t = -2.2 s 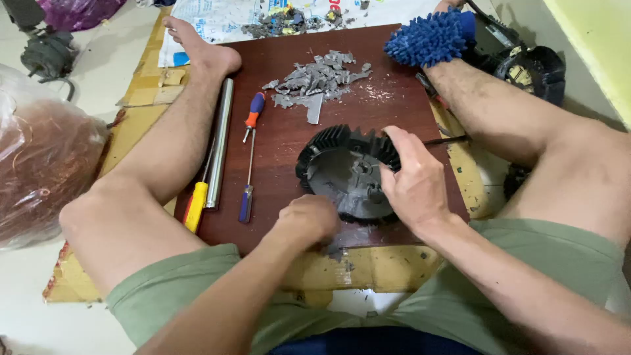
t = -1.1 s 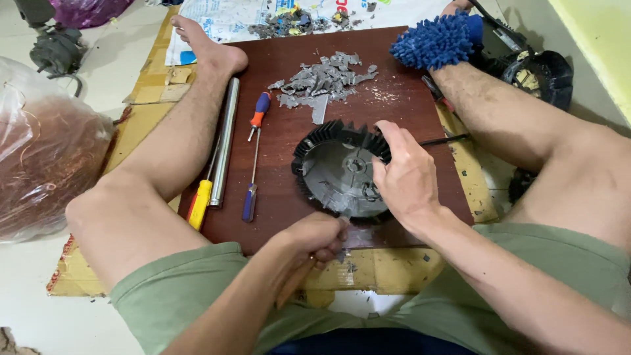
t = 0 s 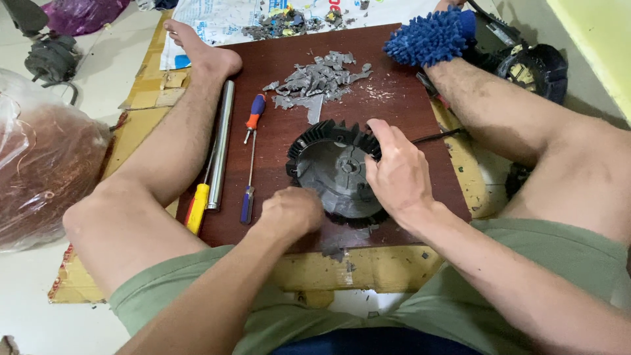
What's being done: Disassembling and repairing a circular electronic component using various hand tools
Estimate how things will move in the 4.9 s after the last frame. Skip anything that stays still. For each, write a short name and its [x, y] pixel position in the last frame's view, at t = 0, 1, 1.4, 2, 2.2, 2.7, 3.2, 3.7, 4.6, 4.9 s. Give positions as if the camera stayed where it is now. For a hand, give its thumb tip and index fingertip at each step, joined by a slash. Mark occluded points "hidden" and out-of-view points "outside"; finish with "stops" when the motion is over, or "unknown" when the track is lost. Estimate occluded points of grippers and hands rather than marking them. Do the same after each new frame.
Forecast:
black round finned metal housing with cable: [342, 174] [340, 171] [341, 167] [355, 169] [347, 170] [335, 170] [336, 169] [336, 172] [332, 178] [331, 179]
knife with wooden handle: hidden hidden hidden hidden hidden hidden [313, 241] [306, 268] [313, 264] [289, 257]
left hand: [301, 201]/[309, 208] [307, 190]/[292, 199] [302, 187]/[296, 201] [326, 214]/[324, 223] [337, 217]/[335, 226] [322, 228]/[322, 229] [346, 224]/[346, 230] [317, 217]/[316, 228] [332, 251]/[331, 254] [317, 233]/[315, 247]
right hand: [370, 157]/[370, 124] [368, 158]/[368, 125] [371, 154]/[372, 123] [394, 161]/[401, 134] [382, 161]/[388, 132] [370, 160]/[374, 128] [372, 156]/[371, 125] [370, 162]/[373, 129] [368, 163]/[367, 133] [368, 165]/[368, 134]

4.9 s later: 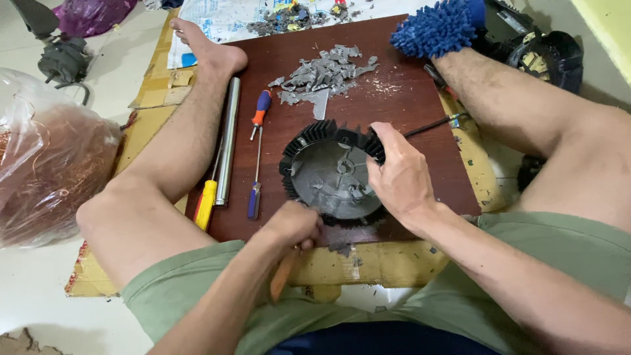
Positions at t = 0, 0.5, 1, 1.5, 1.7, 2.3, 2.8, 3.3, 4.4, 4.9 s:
black round finned metal housing with cable: [334, 174] [335, 174] [334, 174] [341, 178] [339, 178] [366, 168] [368, 178] [363, 169] [375, 184] [355, 157]
knife with wooden handle: [294, 251] [264, 215] [271, 217] [295, 222] [294, 221] [293, 218] [282, 199] [289, 203] [287, 206] hidden
left hand: [321, 227]/[320, 241] [296, 198]/[296, 208] [292, 202]/[295, 212] [320, 212]/[316, 227] [331, 227]/[319, 236] [330, 196]/[327, 203] [307, 180]/[309, 187] [309, 187]/[310, 186] [308, 181]/[305, 191] [326, 193]/[326, 206]
right hand: [371, 158]/[371, 127] [372, 157]/[371, 129] [371, 161]/[370, 130] [380, 159]/[381, 130] [377, 160]/[378, 132] [387, 141]/[386, 119] [389, 144]/[396, 125] [374, 179]/[404, 167] [387, 201]/[433, 189] [388, 160]/[396, 125]

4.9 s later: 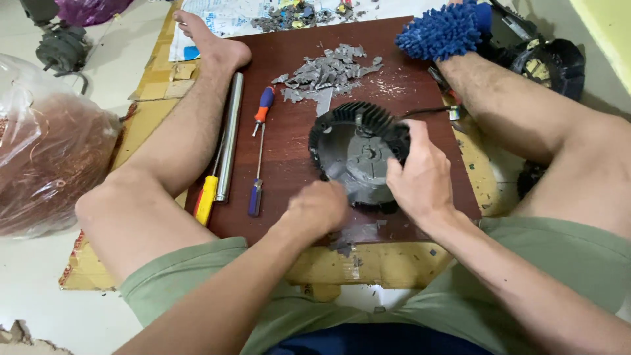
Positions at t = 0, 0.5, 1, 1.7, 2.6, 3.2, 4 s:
black round finned metal housing with cable: [361, 157] [359, 153] [355, 153] [352, 152] [344, 111] [409, 124] [379, 149]
knife with wooden handle: hidden hidden hidden hidden [285, 245] [315, 218] hidden
left hand: [330, 192]/[329, 205] [315, 170]/[314, 184] [312, 168]/[314, 176] [333, 185]/[329, 192] [288, 207]/[296, 213] [327, 203]/[334, 199] [331, 192]/[326, 198]
right hand: [395, 160]/[403, 126] [391, 156]/[398, 123] [385, 153]/[394, 121] [385, 152]/[397, 125] [384, 138]/[372, 97] [420, 148]/[432, 134] [412, 169]/[424, 147]

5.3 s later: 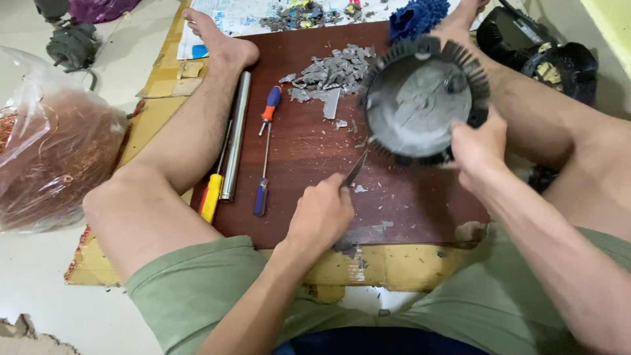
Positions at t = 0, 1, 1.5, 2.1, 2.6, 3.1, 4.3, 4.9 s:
black round finned metal housing with cable: [423, 101] [386, 170] [392, 169] [380, 168] [378, 169] [380, 167] [387, 170] [383, 174]
knife with wooden handle: [330, 202] [322, 213] [337, 203] [355, 191] [363, 198] [364, 202] [355, 187] [295, 215]
left hand: [342, 190]/[349, 186] [328, 209]/[329, 206] [360, 200]/[360, 206] [359, 174]/[359, 185] [369, 191]/[363, 193] [376, 188]/[370, 194] [366, 167]/[363, 169] [298, 209]/[292, 197]
right hand: [446, 129]/[458, 106] [416, 183]/[435, 173] [440, 167]/[438, 167] [422, 172]/[428, 171] [420, 172]/[428, 171] [418, 171]/[419, 172] [418, 190]/[429, 186] [419, 171]/[435, 166]

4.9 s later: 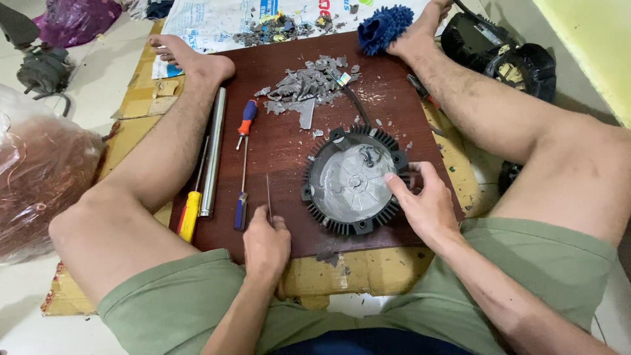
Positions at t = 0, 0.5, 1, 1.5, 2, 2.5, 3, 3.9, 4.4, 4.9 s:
black round finned metal housing with cable: [355, 180] [366, 186] [362, 135] [366, 169] [370, 178] [382, 173] stops
knife with wooden handle: [271, 227] [340, 216] [242, 215] [255, 218] [255, 218] [255, 218] [252, 214] [255, 214] [251, 217] [260, 211]
pliers with red and black handles: [423, 92] [423, 92] [423, 92] [423, 92] [423, 92] [423, 92] [423, 92] [423, 92] [432, 103] [443, 120]
left hand: [275, 221]/[269, 209] [351, 215]/[353, 230] [257, 193]/[238, 192] [332, 164]/[329, 191] [339, 181]/[342, 198] [351, 174]/[350, 191] [276, 197]/[266, 193] [264, 223]/[249, 210] [266, 221]/[253, 214] [321, 206]/[300, 189]
right hand: [387, 176]/[404, 169] [395, 173]/[401, 149] [387, 152]/[390, 115] [378, 214]/[368, 165] [353, 172]/[382, 170] [370, 161]/[392, 167] [366, 182]/[380, 172] [373, 185]/[378, 174] [430, 124]/[447, 123] [460, 129]/[460, 145]

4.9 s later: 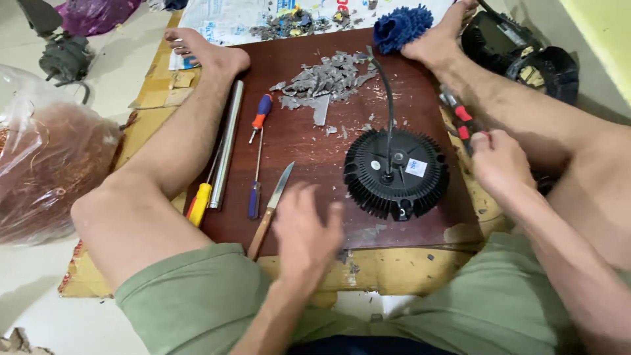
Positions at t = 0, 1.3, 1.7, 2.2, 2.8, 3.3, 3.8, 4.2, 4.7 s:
black round finned metal housing with cable: [396, 175] [394, 173] [393, 175] [387, 176] [387, 179] [385, 177] [383, 184] [385, 174] [385, 175]
pliers with red and black handles: [464, 123] [344, 172] [361, 166] [349, 186] [305, 213] [292, 222] [299, 221] [309, 219] [309, 219]
left hand: [336, 205]/[315, 186] [316, 196]/[338, 149] [342, 178]/[352, 156] [350, 197]/[339, 189] [309, 222]/[290, 208] [313, 226]/[297, 203] [402, 128]/[419, 124] [370, 185]/[383, 168] [375, 186]/[375, 168]
right hand: [480, 132]/[479, 149] [424, 144]/[428, 131] [423, 143]/[428, 132] [423, 145]/[426, 138] [363, 190]/[388, 176] [368, 189]/[366, 175] [387, 202]/[389, 147] [370, 211]/[392, 149] [368, 210]/[392, 151]

